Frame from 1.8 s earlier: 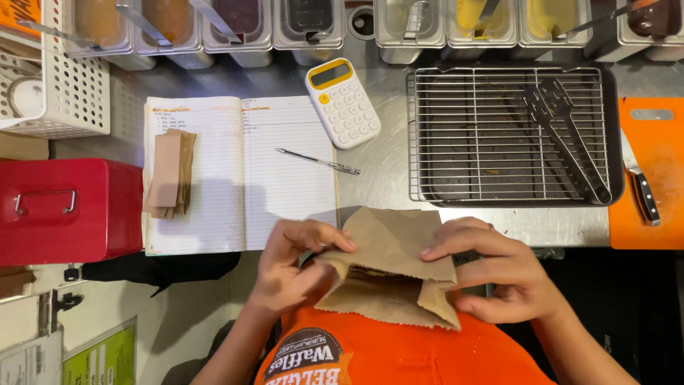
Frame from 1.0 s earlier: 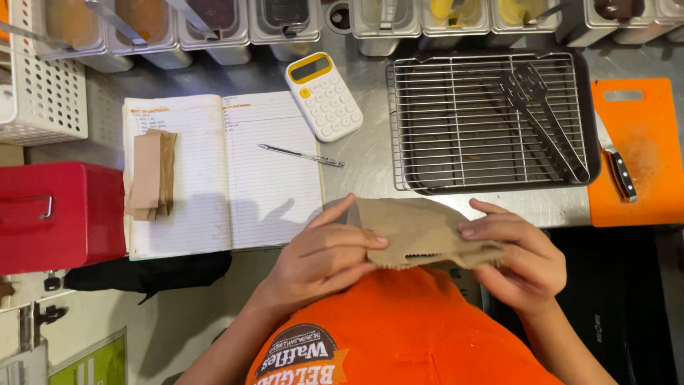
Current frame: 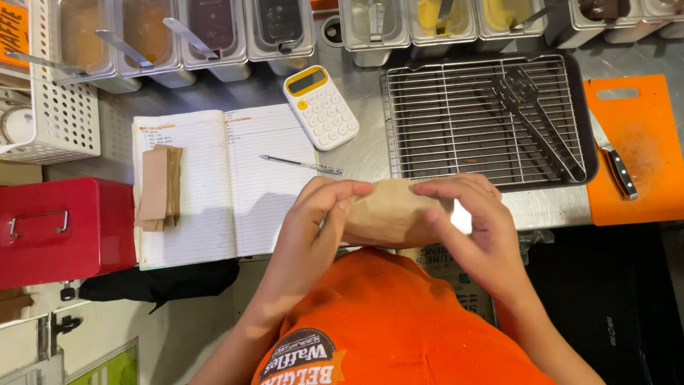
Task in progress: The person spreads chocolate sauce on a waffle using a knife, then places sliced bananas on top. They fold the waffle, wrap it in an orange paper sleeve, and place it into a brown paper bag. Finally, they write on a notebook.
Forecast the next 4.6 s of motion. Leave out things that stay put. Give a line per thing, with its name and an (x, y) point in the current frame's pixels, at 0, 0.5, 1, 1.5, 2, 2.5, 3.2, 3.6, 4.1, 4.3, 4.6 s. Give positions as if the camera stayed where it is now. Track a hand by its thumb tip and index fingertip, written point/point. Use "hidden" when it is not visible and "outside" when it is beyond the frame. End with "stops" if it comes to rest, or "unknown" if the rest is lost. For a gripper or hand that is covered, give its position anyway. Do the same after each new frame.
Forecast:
brown paper bag: (395, 212) (407, 228) (401, 228) (385, 230) (391, 230) (410, 221) (389, 228) (387, 232) (405, 209) (303, 66) outside
left hand: (348, 208)/(365, 193) (402, 230)/(398, 211) (365, 237)/(374, 218) (359, 230)/(357, 182) (355, 262)/(367, 236) (386, 247)/(380, 245) (333, 246)/(330, 246) (330, 246)/(324, 244) (374, 221)/(360, 216) outside outside
right hand: (429, 211)/(423, 192) (420, 226)/(413, 213) (426, 231)/(422, 222) (430, 240)/(420, 225) (426, 245)/(421, 232) (415, 241)/(410, 232) (434, 230)/(428, 223) (431, 241)/(424, 222) (434, 204)/(428, 183) (514, 157)/(513, 125) (541, 157)/(537, 136)

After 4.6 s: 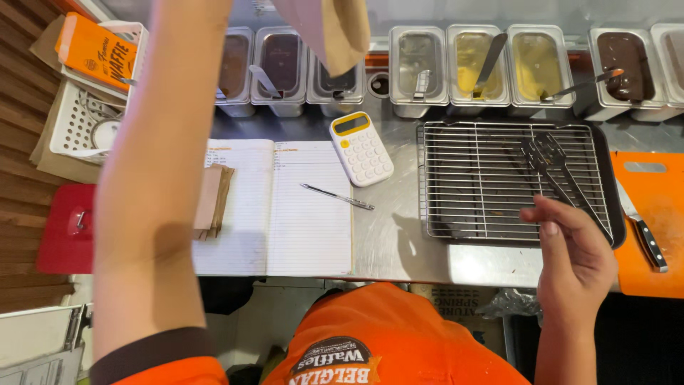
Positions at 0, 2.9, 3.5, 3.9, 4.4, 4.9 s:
brown paper bag: (331, 28) (286, 90) hidden hidden hidden hidden
clear ballpoint pen: (338, 197) (305, 221) (208, 246) (213, 216) (218, 203) (223, 203)
left hand: (317, 28)/(295, 44) (217, 86)/(209, 58) (249, 221)/(256, 216) (259, 213)/(259, 214) (262, 206)/(262, 212) (263, 206)/(264, 212)
right hand: (543, 223)/(539, 204) (334, 236)/(333, 229) (282, 263)/(266, 247) (280, 254)/(264, 237) (284, 251)/(268, 233) (282, 251)/(268, 231)

